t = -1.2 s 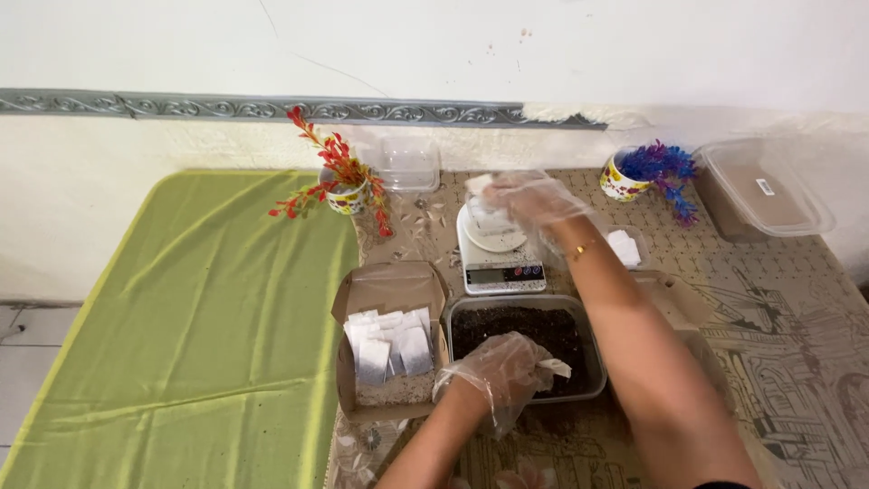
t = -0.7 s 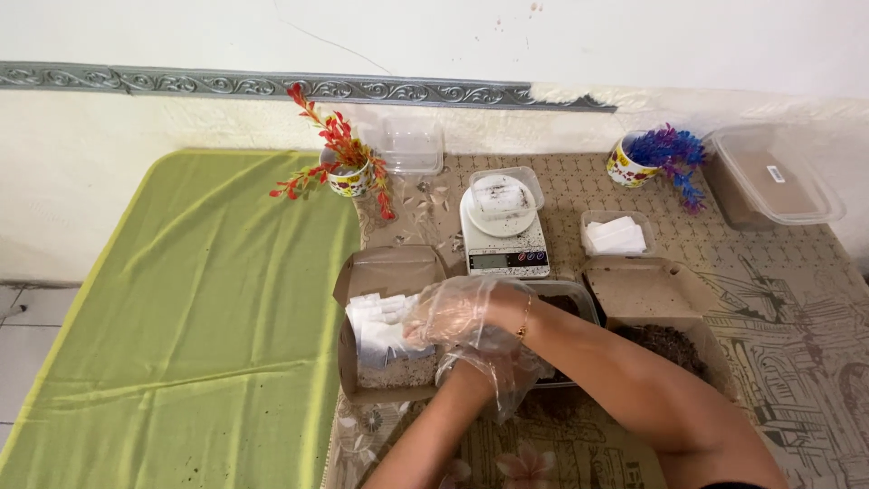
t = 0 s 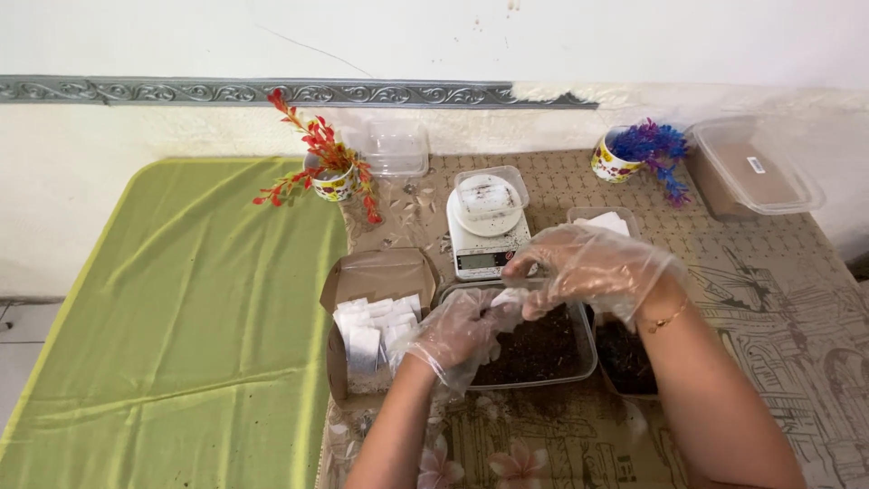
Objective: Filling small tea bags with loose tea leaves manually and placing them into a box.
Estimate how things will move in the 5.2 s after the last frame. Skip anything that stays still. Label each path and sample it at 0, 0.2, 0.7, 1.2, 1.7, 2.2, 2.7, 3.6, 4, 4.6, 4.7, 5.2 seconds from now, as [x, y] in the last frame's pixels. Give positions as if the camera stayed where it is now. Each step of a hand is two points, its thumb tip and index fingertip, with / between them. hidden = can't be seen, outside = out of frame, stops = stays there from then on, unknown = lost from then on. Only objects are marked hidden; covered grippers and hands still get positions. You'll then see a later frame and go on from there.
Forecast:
filled white tea bag: [508, 300] [513, 293] [496, 189] [486, 188] stops
empty white tea bag: hidden hidden hidden hidden hidden hidden [593, 231] [600, 242] [541, 302] [545, 288] [545, 293] [537, 300]
left hand: [509, 305]/[511, 315] [515, 305]/[516, 319] [521, 321]/[528, 312] [522, 326]/[530, 318] [526, 323]/[532, 318] [515, 317]/[499, 328] [513, 338]/[523, 327] [526, 296]/[524, 282] [517, 291]/[512, 285] [514, 286]/[509, 277] [519, 288]/[513, 278] [513, 286]/[512, 257]
right hand: [518, 286]/[514, 266] [518, 260]/[525, 253] [482, 176]/[491, 169] [514, 189]/[516, 185] [479, 203]/[486, 207] [540, 328]/[526, 323] [612, 233]/[618, 226] [582, 254]/[593, 252] [545, 327]/[551, 293] [555, 318]/[554, 253] [551, 310]/[550, 259] [595, 293]/[590, 238]

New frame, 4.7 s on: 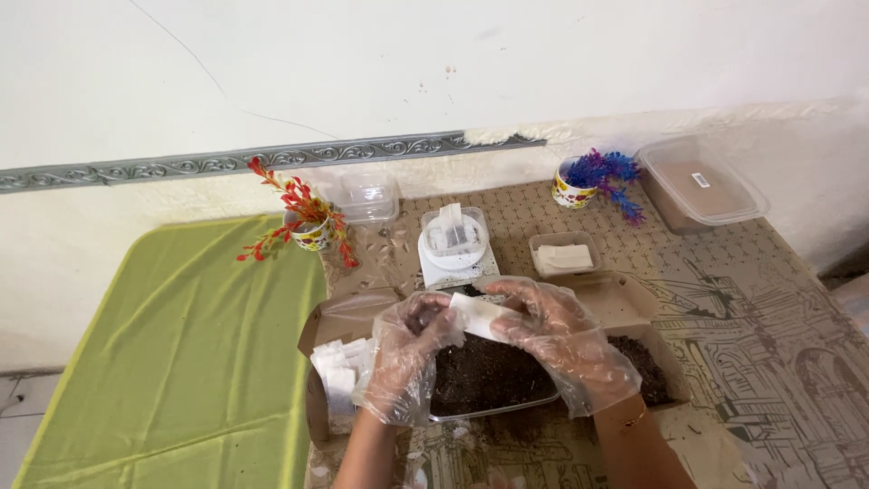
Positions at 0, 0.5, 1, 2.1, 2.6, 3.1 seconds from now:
empty white tea bag: [482, 316] [481, 324] [486, 344] [465, 334] stops
left hand: [459, 314]/[456, 306] [454, 313]/[456, 286] [492, 387]/[494, 303] [484, 341]/[487, 321] [485, 343]/[486, 323] [475, 345]/[482, 315]
right hand: [482, 331]/[480, 285] [501, 312]/[490, 264] [491, 335]/[494, 312] [502, 325]/[488, 329] [504, 318]/[485, 332] [496, 331]/[473, 334]

